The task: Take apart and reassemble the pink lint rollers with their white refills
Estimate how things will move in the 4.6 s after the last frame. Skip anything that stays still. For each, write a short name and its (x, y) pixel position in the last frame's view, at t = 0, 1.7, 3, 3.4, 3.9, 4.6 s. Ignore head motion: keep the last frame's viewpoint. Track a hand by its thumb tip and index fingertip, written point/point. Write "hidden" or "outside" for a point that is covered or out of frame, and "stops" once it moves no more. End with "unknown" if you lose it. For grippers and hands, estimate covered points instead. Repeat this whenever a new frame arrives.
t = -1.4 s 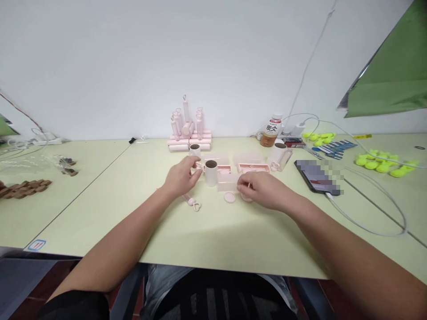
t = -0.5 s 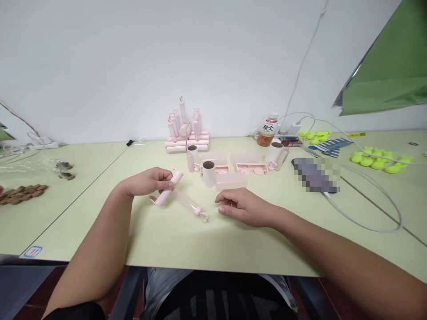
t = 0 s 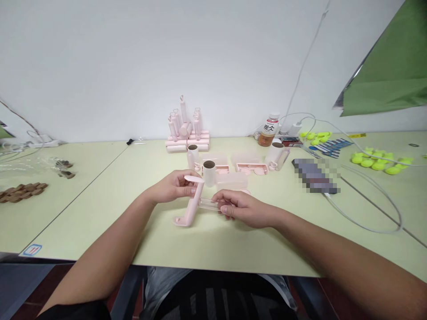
pink lint roller frame: (193, 203) (195, 185) (213, 187) (239, 196) (244, 194) (230, 189)
translucent roller handle: (209, 204) (232, 210) hidden hidden (227, 228) (230, 181)
left hand: (200, 191)/(200, 187) (202, 182)/(202, 183) (213, 187)/(212, 189) (226, 198)/(227, 196) (232, 194)/(228, 196) (218, 193)/(215, 193)
right hand: (219, 210)/(213, 205) (244, 214)/(226, 208) unknown

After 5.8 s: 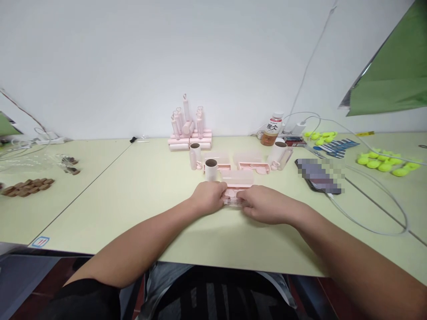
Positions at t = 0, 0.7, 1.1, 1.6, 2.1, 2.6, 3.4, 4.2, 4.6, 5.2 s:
translucent roller handle: (232, 200) (227, 177) (221, 170) (213, 160) (203, 148) (213, 181) (213, 183) (209, 179) stops
pink handle cap with loop: hidden (242, 180) (245, 183) (250, 187) (251, 171) (243, 173) (216, 171) (209, 167) stops
left hand: (223, 198)/(221, 197) (223, 185)/(217, 182) (232, 201)/(224, 196) (226, 194)/(221, 195) (203, 165)/(189, 160) (219, 193)/(213, 190) (222, 194)/(214, 194) (214, 191)/(203, 193) (213, 194)/(201, 193) (212, 194)/(200, 192)
right hand: (248, 209)/(249, 211) (235, 188)/(239, 194) (226, 191)/(235, 202) (251, 172)/(245, 202) (255, 161)/(249, 177) (241, 167)/(250, 180) (216, 176)/(229, 180) (246, 175)/(259, 184) (245, 171)/(253, 184) (250, 171)/(258, 179)

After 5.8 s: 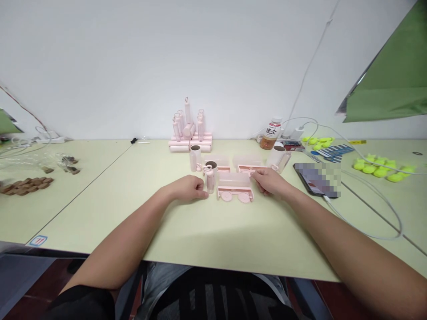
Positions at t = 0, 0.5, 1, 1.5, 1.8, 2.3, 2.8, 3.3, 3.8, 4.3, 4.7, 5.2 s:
white refill roll: (211, 172) (211, 172) (211, 172) (208, 171) (201, 169) (185, 159) (213, 184) (225, 200) (224, 199) (222, 193) (222, 193) (221, 189)
round pink end cap: (244, 197) (244, 197) (244, 199) (237, 205) (238, 207) (238, 208) (237, 209) (236, 188) (238, 186) (234, 186) (232, 189) (231, 182)
left hand: (207, 194)/(196, 191) (203, 173)/(208, 162) (203, 173)/(210, 165) (203, 173)/(205, 165) (203, 171)/(198, 169) (188, 154)/(172, 143) (219, 196)/(217, 177) (231, 211)/(230, 196) (231, 208)/(230, 195) (231, 201)/(227, 188) (232, 202)/(228, 189) (230, 198)/(224, 182)
right hand: (251, 174)/(259, 180) (247, 186)/(251, 192) (248, 207)/(254, 213) (240, 210)/(244, 214) (241, 210)/(238, 209) (241, 211)/(241, 211) (240, 211)/(232, 207) (239, 193)/(231, 178) (237, 190)/(234, 190) (236, 193)/(224, 182) (232, 197)/(223, 179) (235, 198)/(234, 171)

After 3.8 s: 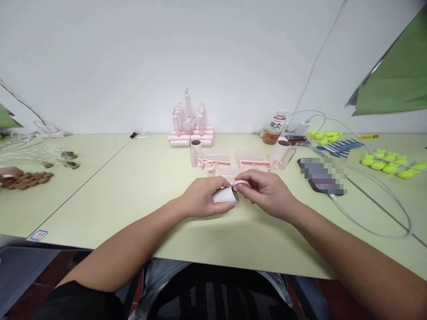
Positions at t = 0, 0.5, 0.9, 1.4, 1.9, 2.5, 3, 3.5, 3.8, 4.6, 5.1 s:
white refill roll: (225, 196) (223, 189) (223, 189) (222, 186) (216, 179) (223, 179) (225, 169) (236, 170) (233, 166) (238, 184) (231, 194)
round pink end cap: (240, 183) (235, 183) (234, 186) (233, 178) (222, 169) (203, 166) (203, 165) (211, 176) (210, 173) hidden hidden
round pink end cap: (228, 193) (228, 193) (228, 193) (228, 193) (228, 193) (233, 201) (237, 208) (235, 203) (258, 167) (255, 171) (241, 176)
left hand: (232, 205)/(231, 191) (232, 198)/(228, 185) (233, 199)/(229, 185) (231, 195)/(225, 179) (222, 184)/(220, 164) (211, 170)/(195, 176) (212, 170)/(200, 168) (223, 187)/(212, 171) (220, 185)/(207, 171) (232, 208)/(233, 177) (233, 222)/(240, 167)
right hand: (238, 186)/(235, 187) (237, 189)/(225, 178) (233, 194)/(224, 175) (237, 194)/(235, 167) (237, 190)/(235, 180) (237, 207)/(240, 210) (239, 212)/(238, 210) (239, 207)/(246, 207) (255, 166)/(260, 175) (259, 173)/(258, 173) (243, 188)/(234, 171)

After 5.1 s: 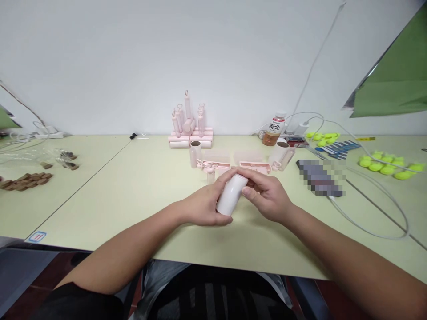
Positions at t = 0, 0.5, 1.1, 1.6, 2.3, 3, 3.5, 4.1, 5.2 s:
pink lint roller frame: hidden (240, 189) (242, 196) (246, 204) (245, 207) (240, 206) (243, 194) (241, 199) (236, 207)
white refill roll: (231, 195) (222, 183) (226, 187) (228, 184) (230, 187) (229, 186) (228, 185) (229, 189) (229, 199)
round pink end cap: (240, 177) (222, 159) (229, 164) hidden hidden hidden hidden hidden hidden
left hand: (232, 223)/(239, 168) (231, 214)/(219, 156) (236, 218)/(226, 161) (237, 214)/(224, 161) (234, 217)/(227, 163) (232, 212)/(226, 162) (234, 202)/(224, 162) (235, 203)/(230, 168) (228, 214)/(249, 186)
right hand: (242, 189)/(234, 172) (250, 189)/(253, 193) (259, 192)/(259, 193) (252, 188)/(247, 189) (247, 190)/(241, 191) (239, 190)/(238, 186) (246, 181)/(244, 180) (241, 180)/(240, 183) (241, 186)/(242, 194)

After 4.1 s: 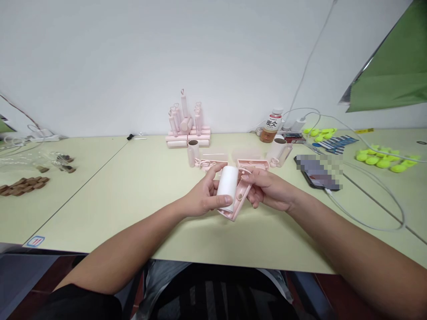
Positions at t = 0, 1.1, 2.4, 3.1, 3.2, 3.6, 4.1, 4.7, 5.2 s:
pink lint roller frame: (240, 196) (235, 204) (239, 189) (235, 181) (235, 182) (232, 184) (222, 178) (195, 160) (192, 158)
pink handle cap with loop: hidden (207, 166) (207, 166) (207, 166) (207, 166) (207, 166) (207, 166) (207, 166) (214, 154)
white refill roll: (228, 187) (228, 197) (227, 193) (224, 188) (224, 188) (223, 188) (210, 178) (185, 163) (183, 162)
left hand: (234, 200)/(228, 166) (226, 212)/(247, 183) (237, 206)/(226, 193) (233, 198)/(225, 186) (233, 199)/(224, 187) (231, 199)/(223, 186) (221, 182)/(214, 168) (186, 150)/(191, 152) (183, 149)/(188, 150)
right hand: (239, 177)/(239, 181) (239, 184)/(241, 191) (233, 191)/(240, 189) (233, 189)/(227, 177) (232, 193)/(226, 176) (230, 191)/(225, 181) (245, 167)/(242, 167) (221, 176)/(218, 161) (214, 155)/(217, 159)

